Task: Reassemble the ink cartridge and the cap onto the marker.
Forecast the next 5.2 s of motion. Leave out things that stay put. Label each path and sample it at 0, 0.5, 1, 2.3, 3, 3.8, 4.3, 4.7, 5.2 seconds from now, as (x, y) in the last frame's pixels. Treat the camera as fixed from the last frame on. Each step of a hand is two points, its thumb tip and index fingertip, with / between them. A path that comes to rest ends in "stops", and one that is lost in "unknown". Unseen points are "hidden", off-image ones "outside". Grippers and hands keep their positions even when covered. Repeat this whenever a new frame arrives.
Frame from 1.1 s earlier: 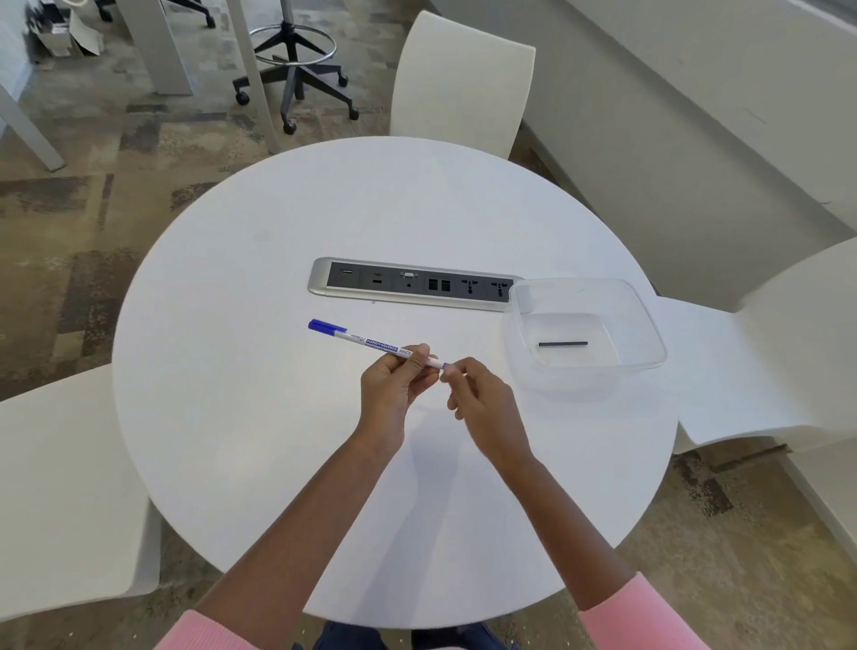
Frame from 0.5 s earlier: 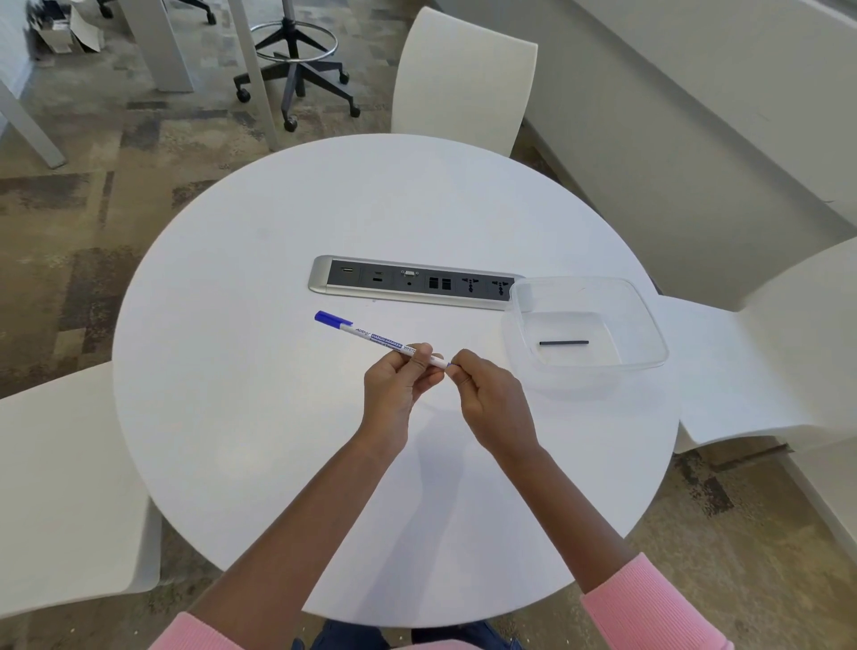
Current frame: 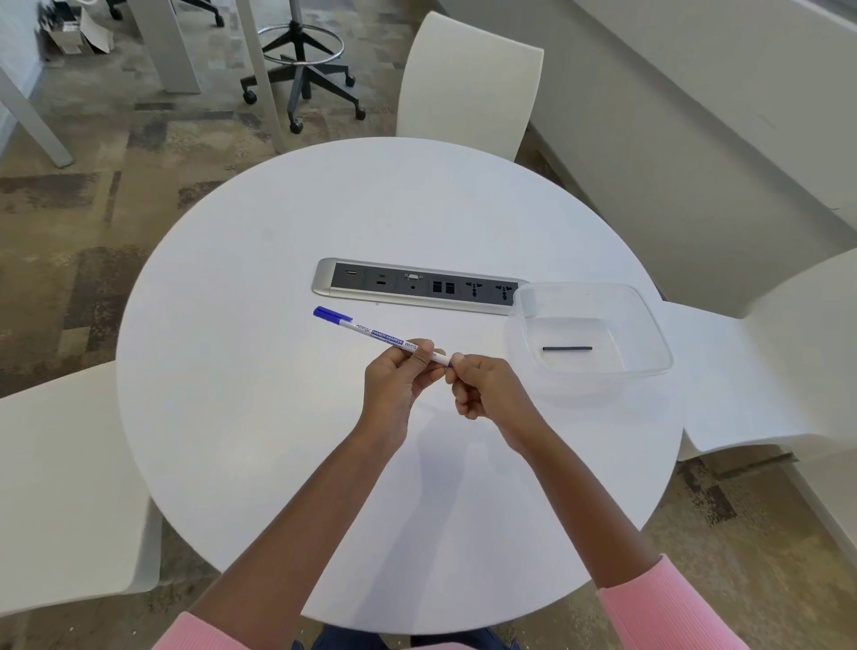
white marker with blue cap: (387, 338) (383, 345) (382, 336) (385, 341) (385, 344) (383, 345) (395, 345) (406, 350) (408, 351)
left hand: (429, 342)/(436, 347) (424, 345)/(429, 347) (429, 342)/(435, 347) (431, 341)/(438, 346) (428, 343)/(434, 347) (425, 347)/(430, 347) (441, 357)/(444, 359) (450, 368)/(452, 373) (421, 371)/(442, 382)
right hand: (453, 353)/(451, 385) (447, 361)/(447, 361) (452, 359)/(453, 383) (457, 351)/(451, 382) (455, 353)/(457, 373) (456, 367)/(454, 362) (463, 374)/(461, 398) (462, 391)/(463, 410) (454, 355)/(436, 372)

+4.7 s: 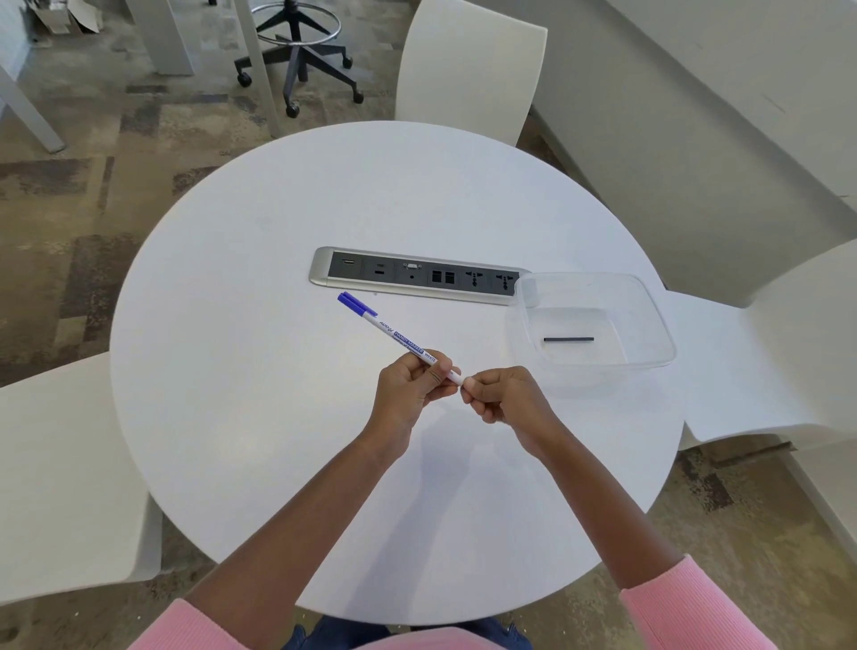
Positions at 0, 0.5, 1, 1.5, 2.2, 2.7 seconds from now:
white marker with blue cap: (404, 342) (407, 343) (424, 363) (443, 358) (440, 368) (436, 366)
left hand: (450, 360)/(452, 366) (420, 364)/(441, 374) (432, 380)/(450, 400) (382, 381)/(369, 366) (380, 356)/(366, 361) (380, 355)/(365, 356)
right hand: (461, 383)/(463, 404) (454, 347)/(435, 365) (424, 361)/(417, 366) (442, 359)/(446, 360) (436, 369)/(446, 368) (426, 370)/(443, 368)

